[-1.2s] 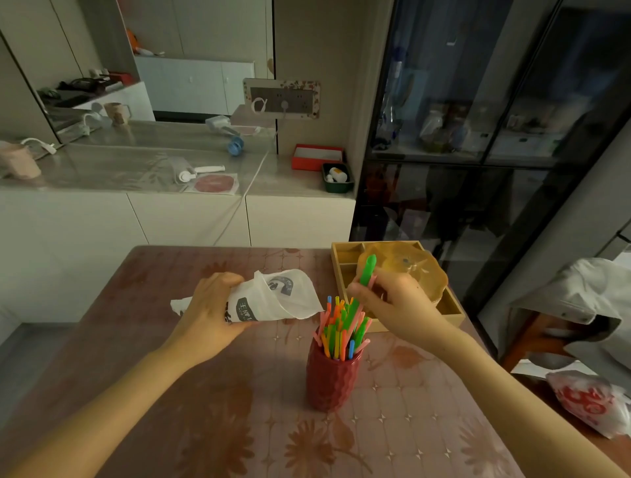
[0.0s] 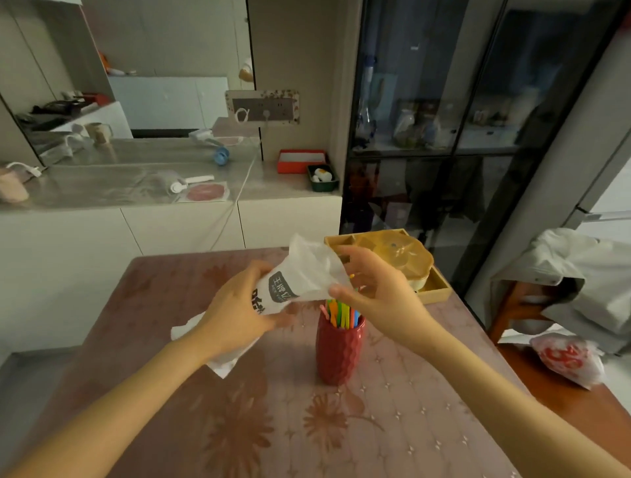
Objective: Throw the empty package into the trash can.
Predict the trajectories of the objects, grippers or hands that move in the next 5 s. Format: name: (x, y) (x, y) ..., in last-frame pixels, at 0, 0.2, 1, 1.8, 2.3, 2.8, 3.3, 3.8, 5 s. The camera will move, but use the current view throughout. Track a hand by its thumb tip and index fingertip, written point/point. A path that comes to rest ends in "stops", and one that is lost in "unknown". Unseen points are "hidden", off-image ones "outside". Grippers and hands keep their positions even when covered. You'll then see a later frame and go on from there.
white plastic straw package: (264, 301) (283, 349) outside outside outside outside hidden hidden hidden
left hand: (299, 320)/(282, 274) (306, 312)/(310, 304) outside outside outside outside outside outside outside
right hand: (326, 283)/(328, 251) (378, 307)/(375, 310) outside outside outside outside outside outside outside

